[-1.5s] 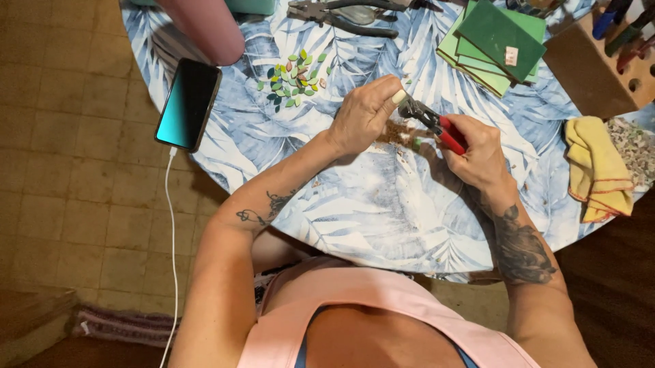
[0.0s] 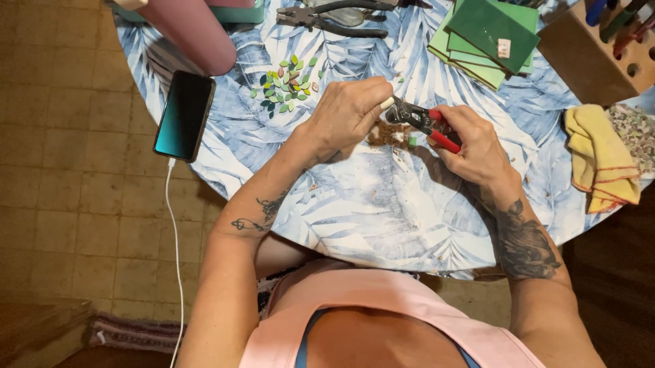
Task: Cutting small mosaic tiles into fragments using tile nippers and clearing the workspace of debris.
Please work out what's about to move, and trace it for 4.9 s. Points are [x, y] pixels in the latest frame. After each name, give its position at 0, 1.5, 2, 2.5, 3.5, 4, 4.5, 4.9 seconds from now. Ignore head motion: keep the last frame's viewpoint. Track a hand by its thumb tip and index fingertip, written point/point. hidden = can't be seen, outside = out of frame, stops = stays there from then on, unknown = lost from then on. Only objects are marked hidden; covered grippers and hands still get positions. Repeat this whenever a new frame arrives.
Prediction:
red-handled tile nippers: [424, 122] [424, 120] [427, 118] [424, 118] [425, 119] [426, 120] [446, 99] [465, 90]
small green tile piece: [391, 106] [393, 107] [400, 104] [398, 104] [398, 105] [398, 106] [396, 122] [396, 133]
left hand: [386, 96]/[386, 108] [395, 101]/[387, 109] [396, 100]/[392, 108] [394, 98]/[389, 112] [395, 100]/[389, 110] [396, 100]/[390, 111] [398, 97]/[400, 109] [385, 87]/[387, 94]
right hand: [433, 143]/[434, 110] [436, 141]/[438, 110] [440, 143]/[441, 115] [437, 141]/[439, 115] [435, 141]/[440, 111] [435, 142]/[439, 119] [449, 132]/[454, 109] [458, 117]/[464, 105]

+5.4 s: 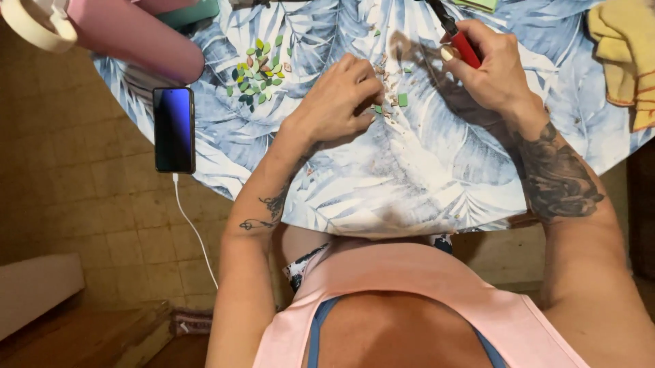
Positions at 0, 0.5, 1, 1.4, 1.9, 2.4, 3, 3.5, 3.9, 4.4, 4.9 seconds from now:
red-handled tile nippers: [453, 33] [450, 27] [448, 15] [461, 31] [463, 33] [417, 49] [402, 64] stops
small green tile piece: [378, 108] [374, 106] [245, 105] hidden hidden hidden hidden hidden hidden hidden hidden
small green square tile: [402, 100] [402, 100] [402, 100] [402, 100] [382, 75] [359, 46] [356, 59] [354, 59] [357, 64] stops
left hand: [371, 113]/[375, 101] [369, 107]/[365, 100] [241, 109]/[235, 104] [285, 102]/[295, 97] [402, 101]/[402, 89] [347, 53]/[347, 49] [347, 49]/[342, 38] [346, 48]/[346, 40] [345, 48]/[345, 43] [341, 57]/[349, 66] [341, 54]/[350, 71]
right hand: [444, 53]/[447, 40] [443, 56]/[447, 35] [441, 48]/[446, 36] [447, 46]/[456, 45] [445, 49]/[448, 43] [441, 66]/[439, 47] [422, 90]/[417, 51] [423, 93]/[417, 50] [424, 89]/[419, 55] stops

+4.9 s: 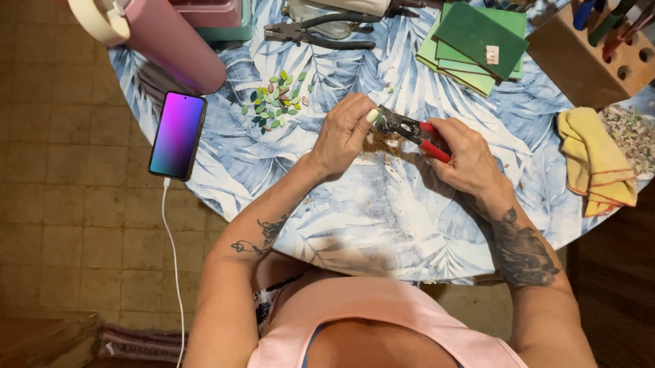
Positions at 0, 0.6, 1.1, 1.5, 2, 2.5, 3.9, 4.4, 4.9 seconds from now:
left hand: [370, 111]/[373, 126] [372, 114]/[376, 127] [368, 117]/[370, 125] [368, 120]/[370, 129] [369, 119]/[372, 128] [376, 118]/[374, 127] [370, 122]/[371, 133] [367, 127]/[370, 135] [372, 123]/[371, 130]

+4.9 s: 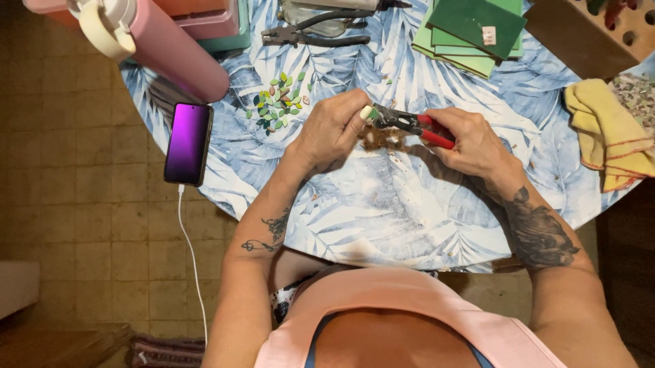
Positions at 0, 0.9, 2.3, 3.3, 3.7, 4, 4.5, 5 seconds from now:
left hand: [367, 109]/[368, 116] [368, 104]/[370, 118] [365, 99]/[362, 112] [361, 96]/[361, 114] [368, 105]/[366, 118] stops

